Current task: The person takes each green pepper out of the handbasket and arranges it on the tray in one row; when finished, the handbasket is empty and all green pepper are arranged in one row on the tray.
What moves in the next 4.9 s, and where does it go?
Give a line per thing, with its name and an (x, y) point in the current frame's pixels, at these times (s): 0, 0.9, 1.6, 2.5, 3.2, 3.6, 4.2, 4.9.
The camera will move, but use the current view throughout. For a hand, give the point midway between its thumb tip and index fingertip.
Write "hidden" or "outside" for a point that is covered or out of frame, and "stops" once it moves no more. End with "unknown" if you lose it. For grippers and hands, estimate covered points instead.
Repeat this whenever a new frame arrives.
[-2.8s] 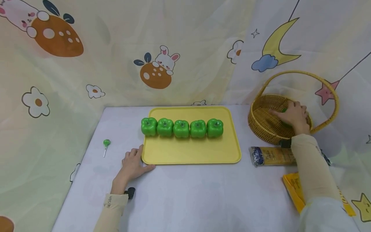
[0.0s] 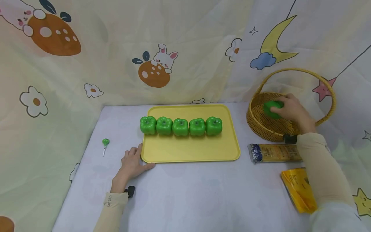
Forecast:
green bell pepper: (274, 109) (246, 112) (233, 124) (230, 126) stops
right hand: (276, 104) (249, 109) (233, 120) (226, 122) (226, 123) stops

